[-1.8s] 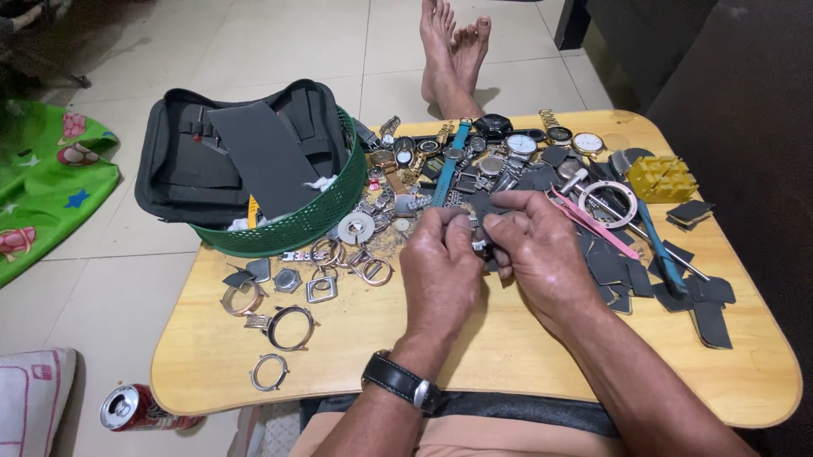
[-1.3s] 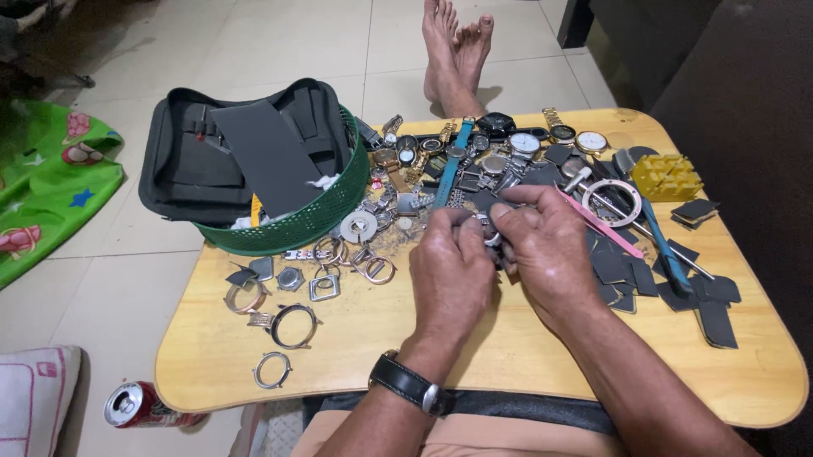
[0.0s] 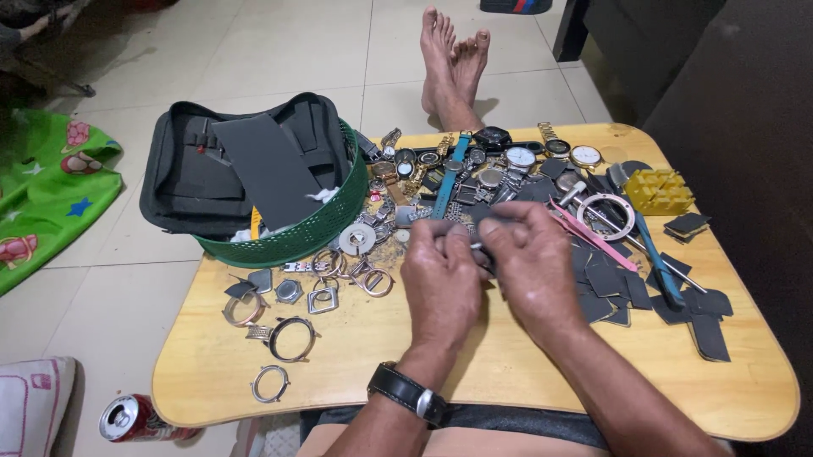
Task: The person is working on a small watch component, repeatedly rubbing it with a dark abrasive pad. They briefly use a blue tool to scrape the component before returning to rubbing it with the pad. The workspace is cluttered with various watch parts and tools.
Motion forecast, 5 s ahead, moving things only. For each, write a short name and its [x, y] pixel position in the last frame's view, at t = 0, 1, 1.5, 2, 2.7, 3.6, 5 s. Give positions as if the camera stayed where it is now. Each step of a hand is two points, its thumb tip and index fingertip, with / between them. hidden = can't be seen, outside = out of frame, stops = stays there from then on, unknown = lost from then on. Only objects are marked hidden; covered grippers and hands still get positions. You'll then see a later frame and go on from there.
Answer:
small dark abrasive pad: [484, 217] [480, 232] [479, 227] [478, 220] [481, 217] [477, 234] [480, 213]
left hand: [455, 230]/[461, 224] [466, 236]/[476, 234] [460, 235]/[471, 234] [471, 231]/[479, 230] [473, 234]/[480, 234] [461, 229]/[455, 219] [464, 225]/[472, 218]
right hand: [484, 225]/[495, 206] [486, 229]/[488, 219] [488, 229]/[484, 223] [486, 221]/[483, 216] [488, 220]/[485, 215] [479, 225]/[482, 213] [489, 211]/[492, 196]

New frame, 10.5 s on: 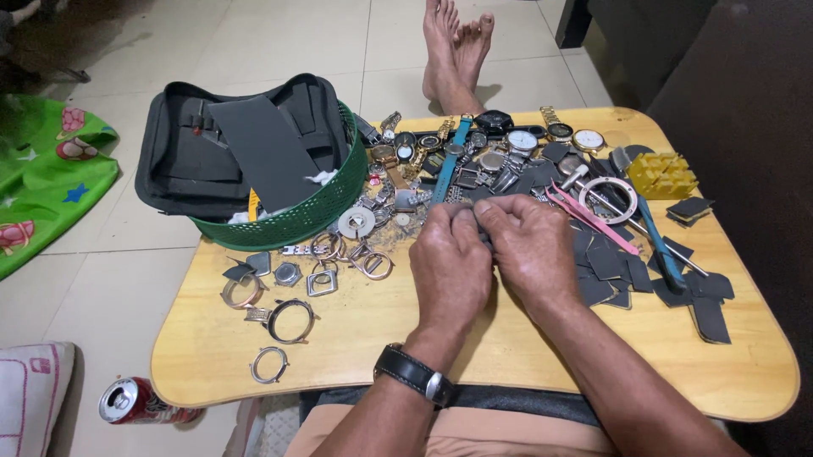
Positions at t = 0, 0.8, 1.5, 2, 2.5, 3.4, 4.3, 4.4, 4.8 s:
left hand: [462, 213]/[472, 211] [446, 210]/[454, 203] [452, 211]/[458, 214] [455, 213]/[471, 212] [458, 217]/[472, 216] [458, 214]/[474, 208] [454, 215]/[468, 209] [471, 224]/[482, 219] [473, 226]/[484, 219]
right hand: [479, 208]/[476, 205] [476, 211]/[472, 206] [481, 213]/[487, 204] [485, 213]/[490, 205] [484, 215]/[486, 207] [484, 210]/[486, 201] [487, 207]/[491, 200] stops

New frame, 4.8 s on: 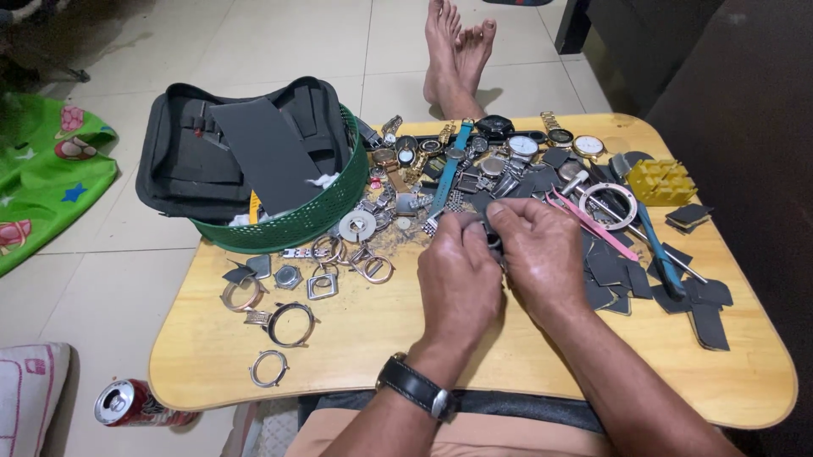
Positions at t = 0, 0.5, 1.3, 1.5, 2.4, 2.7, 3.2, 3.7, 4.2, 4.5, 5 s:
small dark abrasive pad: [486, 213] [485, 216] [488, 216] [487, 217] [489, 231] [499, 238] [498, 218] [489, 228] stops
left hand: [474, 230]/[485, 223] [475, 223]/[480, 218] [467, 227]/[478, 221] [470, 226]/[483, 220] [457, 218]/[477, 214] [470, 227]/[487, 223] stops

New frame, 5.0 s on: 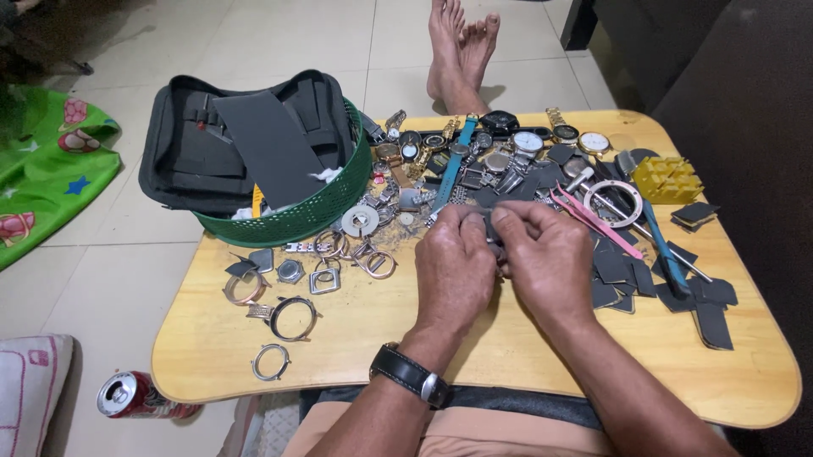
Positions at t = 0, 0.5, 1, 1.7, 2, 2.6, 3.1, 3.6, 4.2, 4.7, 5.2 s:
small dark abrasive pad: [490, 223] [490, 230] [486, 223] [487, 223] [486, 223] [490, 209] [488, 220] [487, 218] [489, 212] [492, 214] [487, 205]

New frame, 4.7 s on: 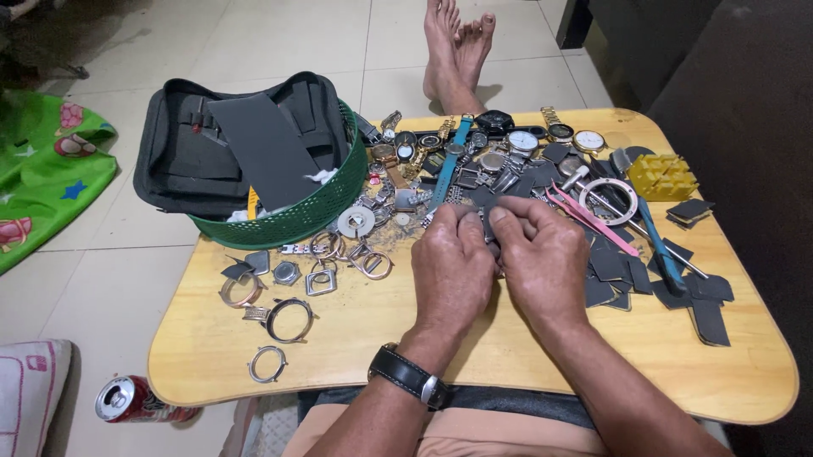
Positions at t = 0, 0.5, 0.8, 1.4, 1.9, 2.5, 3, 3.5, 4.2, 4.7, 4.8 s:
silver metal wristwatch: [489, 232] [480, 225] [476, 226] [480, 223] [470, 213] [481, 228] [482, 229] [487, 232] stops
left hand: [467, 217]/[476, 215] [462, 215]/[472, 210] [459, 213]/[473, 201] [462, 215]/[473, 202] [454, 212]/[458, 198] [460, 212]/[470, 203] [461, 209]/[466, 209] [471, 210]/[480, 204] [459, 210]/[469, 211] [484, 218]/[486, 215] [473, 214]/[480, 211]
right hand: [499, 211]/[497, 198] [488, 211]/[487, 200] [484, 210]/[485, 196] [490, 222]/[487, 205] [484, 214]/[485, 199] [487, 209]/[485, 192] [487, 209]/[484, 190] [488, 205]/[482, 189] [483, 203]/[482, 189] [490, 202]/[492, 190] [489, 201]/[490, 190]

